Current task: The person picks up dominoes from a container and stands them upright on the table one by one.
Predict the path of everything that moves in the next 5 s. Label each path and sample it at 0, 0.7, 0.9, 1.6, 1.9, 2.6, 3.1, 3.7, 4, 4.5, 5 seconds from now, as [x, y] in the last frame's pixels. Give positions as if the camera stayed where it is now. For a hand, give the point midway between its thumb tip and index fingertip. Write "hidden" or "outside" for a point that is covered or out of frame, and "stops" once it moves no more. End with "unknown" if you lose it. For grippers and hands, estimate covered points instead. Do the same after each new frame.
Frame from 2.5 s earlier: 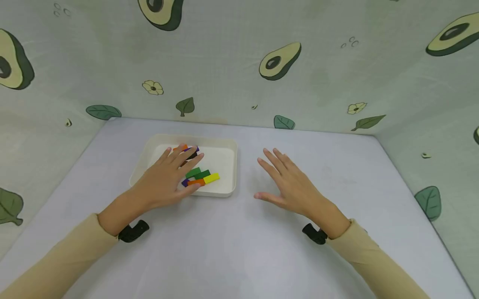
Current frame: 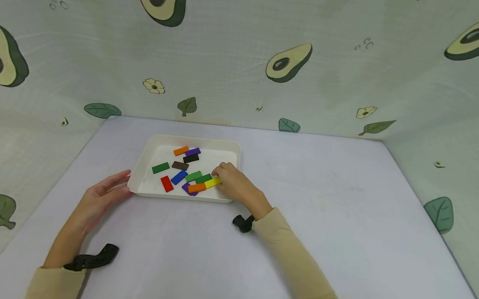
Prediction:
yellow domino: [213, 182] [213, 183] [213, 183] [211, 178] [214, 173] [233, 158] [250, 150] [260, 150] [261, 153] [259, 156] [259, 158]
right hand: [215, 182] [216, 185] [216, 185] [214, 182] [217, 177] [237, 162] [254, 155] [264, 154] [264, 156] [263, 158] [262, 160]

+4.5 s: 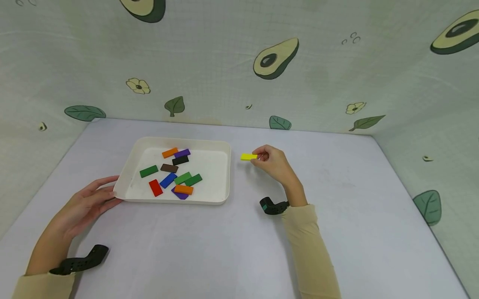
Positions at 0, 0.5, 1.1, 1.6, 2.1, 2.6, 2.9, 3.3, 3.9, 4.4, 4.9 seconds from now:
right hand: [254, 158] [253, 160] [247, 161] [245, 161] [245, 160] [245, 159] [245, 156] [239, 152] [211, 168] [193, 185] [190, 193]

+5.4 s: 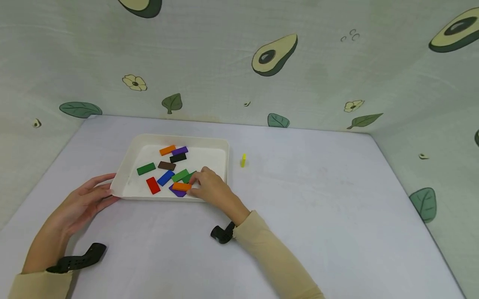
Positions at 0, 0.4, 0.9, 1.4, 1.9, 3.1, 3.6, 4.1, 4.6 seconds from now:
orange domino: [183, 187] [182, 187] [184, 186] [184, 187] [185, 185] [214, 158] [232, 150] [246, 144] [257, 146]
right hand: [188, 191] [188, 191] [189, 190] [189, 189] [190, 186] [220, 159] [238, 149] [252, 144] [262, 145]

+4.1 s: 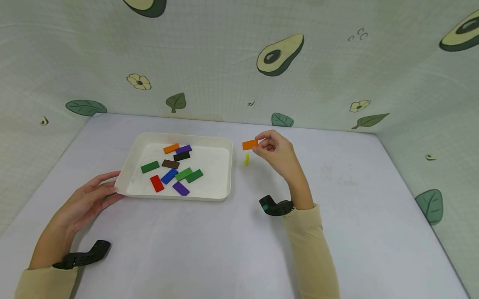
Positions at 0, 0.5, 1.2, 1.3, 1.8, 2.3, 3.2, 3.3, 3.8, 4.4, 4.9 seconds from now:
orange domino: [250, 145] [261, 146] [262, 155] [262, 156] [261, 160] stops
right hand: [256, 145] [266, 145] [267, 153] [267, 154] [266, 158] stops

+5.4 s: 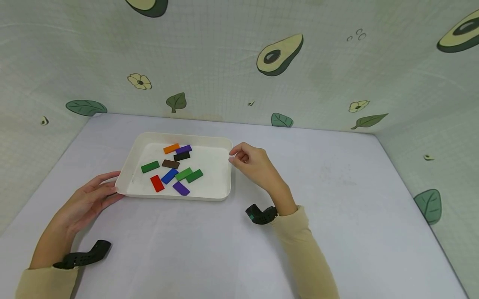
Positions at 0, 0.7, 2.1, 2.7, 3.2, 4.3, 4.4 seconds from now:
dark green domino: [195, 175] [195, 175] [193, 179] [194, 179] [193, 179] [209, 162] [211, 160]
right hand: [231, 158] [201, 172] [199, 179] [199, 180] [197, 179] [210, 162] [213, 159]

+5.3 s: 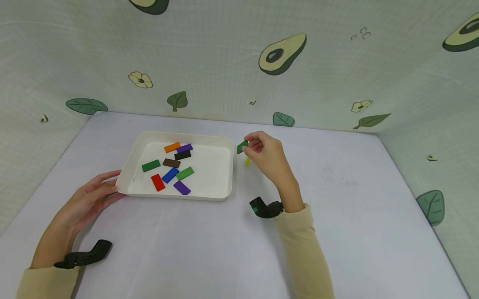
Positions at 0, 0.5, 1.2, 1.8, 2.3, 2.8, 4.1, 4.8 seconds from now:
dark green domino: [242, 146] [261, 144] [274, 148] [276, 154] [276, 159] stops
right hand: [246, 146] [265, 142] [279, 145] [280, 152] [280, 156] [281, 157] [278, 158] [281, 154]

